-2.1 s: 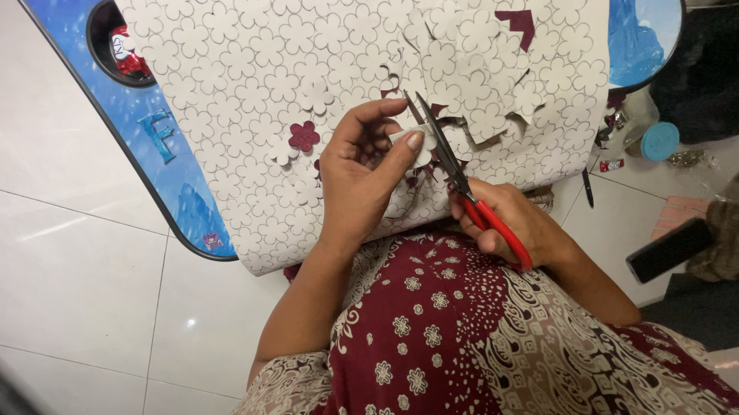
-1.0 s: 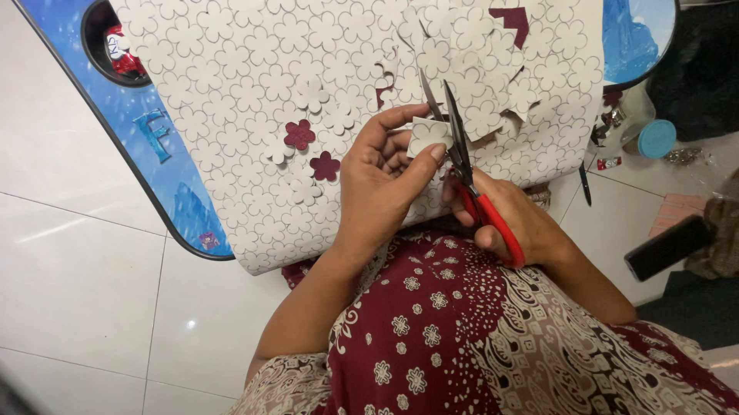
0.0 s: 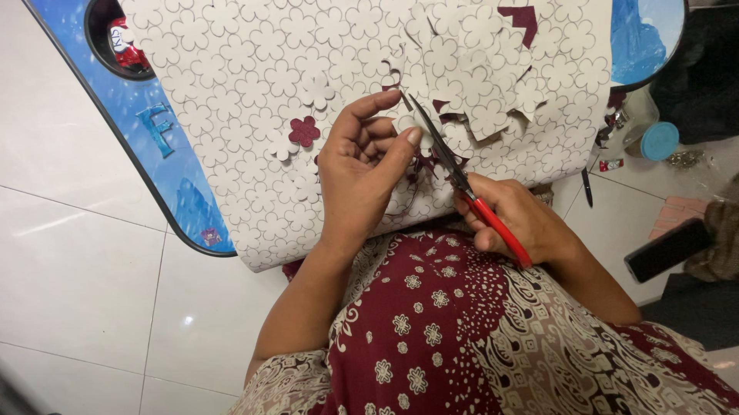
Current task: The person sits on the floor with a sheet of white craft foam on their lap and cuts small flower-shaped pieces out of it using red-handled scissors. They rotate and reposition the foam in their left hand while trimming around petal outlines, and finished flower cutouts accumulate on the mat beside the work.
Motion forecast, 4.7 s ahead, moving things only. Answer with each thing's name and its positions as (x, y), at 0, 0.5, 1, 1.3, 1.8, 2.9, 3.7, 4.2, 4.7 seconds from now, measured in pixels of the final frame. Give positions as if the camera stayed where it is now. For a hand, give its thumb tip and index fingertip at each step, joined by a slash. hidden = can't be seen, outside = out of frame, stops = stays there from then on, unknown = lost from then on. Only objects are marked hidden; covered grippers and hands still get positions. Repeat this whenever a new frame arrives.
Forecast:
red-handled scissors: (460, 181) (455, 180) (469, 167) (470, 167) (470, 167) (470, 170) (464, 176) (472, 172) (470, 170)
small white foam flower piece: (411, 131) (406, 127) (447, 136) (450, 138) (449, 140) (441, 144) (420, 134) (436, 128) (438, 134)
left hand: (415, 135)/(395, 97) (408, 130)/(389, 94) (450, 152)/(441, 134) (454, 151)/(438, 152) (450, 143)/(446, 127) (439, 143)/(429, 111) (419, 127)/(403, 95) (443, 143)/(423, 99) (447, 150)/(429, 103)
right hand: (485, 241)/(472, 218) (476, 240)/(472, 216) (497, 231)/(447, 196) (494, 229)/(450, 196) (496, 231)/(453, 199) (503, 234)/(460, 203) (496, 236)/(467, 216) (500, 238)/(447, 194) (490, 238)/(449, 187)

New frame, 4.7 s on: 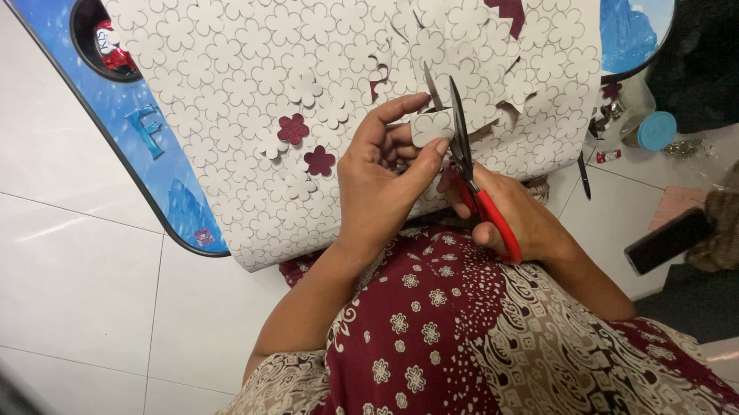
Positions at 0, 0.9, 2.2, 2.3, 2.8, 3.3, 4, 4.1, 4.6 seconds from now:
small white foam flower piece: (432, 130) (424, 123) (426, 134) (432, 134) (453, 135) (455, 139) (452, 135) (453, 136) (450, 144)
left hand: (441, 146)/(422, 99) (430, 139)/(409, 93) (426, 139)/(400, 81) (428, 138)/(402, 79) (448, 141)/(448, 131) (449, 144)/(446, 142) (450, 138)/(445, 125) (447, 144)/(445, 120) (446, 144)/(446, 125)
right hand: (485, 233)/(445, 183) (483, 234)/(464, 205) (483, 244)/(466, 205) (486, 242)/(459, 199) (503, 235)/(455, 195) (500, 234)/(451, 186) (491, 231)/(454, 189) (494, 231)/(453, 188) (497, 230)/(450, 187)

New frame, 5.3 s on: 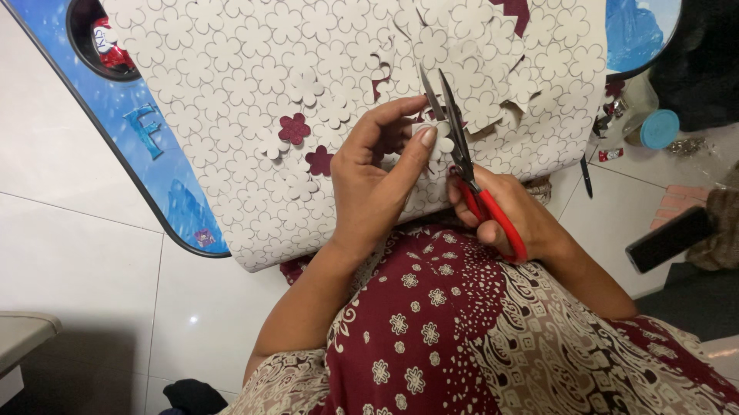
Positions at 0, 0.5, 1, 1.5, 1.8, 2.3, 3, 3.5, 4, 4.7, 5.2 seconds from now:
small white foam flower piece: (433, 137) (415, 130) (427, 128) (436, 135) (435, 131) (427, 125) (431, 133) (422, 131) (421, 131) (454, 137) (447, 137)
left hand: (429, 135)/(420, 101) (412, 123)/(399, 91) (431, 138)/(411, 97) (441, 147)/(425, 103) (438, 145)/(420, 100) (423, 134)/(399, 90) (436, 145)/(405, 87) (420, 138)/(385, 81) (423, 137)/(395, 86) (457, 154)/(446, 138) (447, 142)/(441, 121)
right hand: (493, 233)/(459, 201) (484, 237)/(463, 210) (484, 234)/(449, 192) (492, 231)/(446, 186) (494, 231)/(452, 193) (489, 234)/(459, 201) (489, 237)/(459, 196) (485, 240)/(468, 208) (483, 237)/(462, 204) (493, 230)/(447, 189) (494, 230)/(451, 191)

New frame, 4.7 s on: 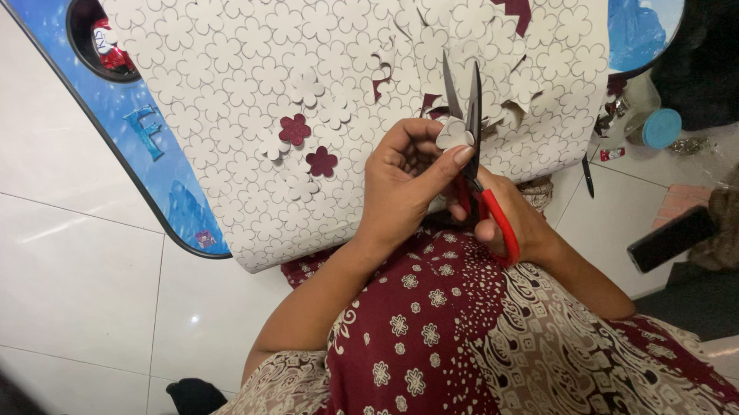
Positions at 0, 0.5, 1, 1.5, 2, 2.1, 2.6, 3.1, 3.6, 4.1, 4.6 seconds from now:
red-handled scissors: (472, 166) (469, 163) (471, 166) (466, 171) (462, 177) (462, 177) (467, 171) (469, 173) (464, 178) (460, 182) (465, 172)
small white foam flower piece: (455, 136) (448, 135) (448, 147) (433, 143) (417, 140) (415, 139) (432, 140) (430, 139) (420, 132) (414, 133) (434, 143)
left hand: (458, 153)/(447, 136) (448, 141)/(442, 120) (449, 153)/(442, 125) (430, 147)/(425, 119) (417, 136)/(402, 103) (416, 134)/(399, 101) (441, 147)/(420, 105) (439, 150)/(411, 95) (422, 139)/(391, 87) (410, 135)/(379, 84) (433, 147)/(410, 105)
right hand: (495, 230)/(448, 188) (496, 230)/(451, 190) (498, 233)/(451, 190) (495, 236)/(461, 205) (492, 238)/(466, 214) (491, 239)/(467, 215) (492, 241)/(454, 195) (495, 240)/(462, 202) (490, 244)/(470, 211) (483, 247)/(478, 217) (490, 240)/(455, 200)

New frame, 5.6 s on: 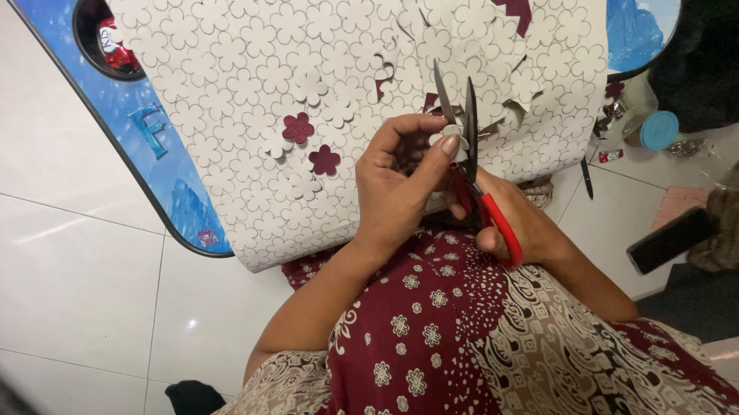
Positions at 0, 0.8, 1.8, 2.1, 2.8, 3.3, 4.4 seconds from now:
red-handled scissors: (470, 169) (470, 169) (465, 172) (470, 161) (522, 142) (466, 168) (467, 173)
small white foam flower piece: (449, 142) (448, 147) (427, 144) (410, 130) hidden hidden hidden
white foam strip with flower outlines: hidden hidden hidden hidden (428, 53) (393, 18) (431, 125)
left hand: (448, 144)/(443, 128) (448, 149)/(443, 131) (430, 144)/(420, 119) (407, 136)/(395, 111) (430, 84)/(429, 36) (375, 46)/(365, 24) (423, 139)/(418, 118)
right hand: (495, 238)/(444, 186) (492, 239)/(452, 188) (484, 236)/(465, 205) (484, 224)/(468, 200) (525, 200)/(499, 177) (482, 233)/(463, 200) (488, 237)/(468, 207)

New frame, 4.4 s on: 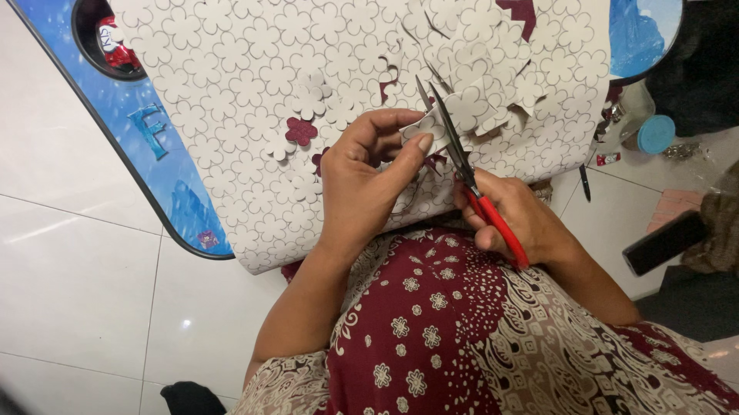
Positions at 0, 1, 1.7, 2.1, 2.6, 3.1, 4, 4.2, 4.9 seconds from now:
white foam strip with flower outlines: (430, 127) (432, 137) (430, 139) (422, 137) (412, 142) (431, 141) (452, 146) (455, 143) (457, 155)
left hand: (422, 140)/(417, 119) (433, 143)/(419, 106) (433, 143)/(419, 105) (424, 144)/(406, 99) (414, 139)/(390, 91) (429, 141)/(415, 113) (449, 148)/(444, 145) (450, 152)/(444, 152) (453, 156)/(450, 130)
right hand: (486, 239)/(466, 208) (481, 237)/(445, 189) (481, 239)/(457, 201) (482, 244)/(467, 211) (478, 247)/(475, 217) (487, 238)/(452, 204) (485, 234)/(443, 190) (479, 232)/(445, 187) (499, 235)/(438, 176)

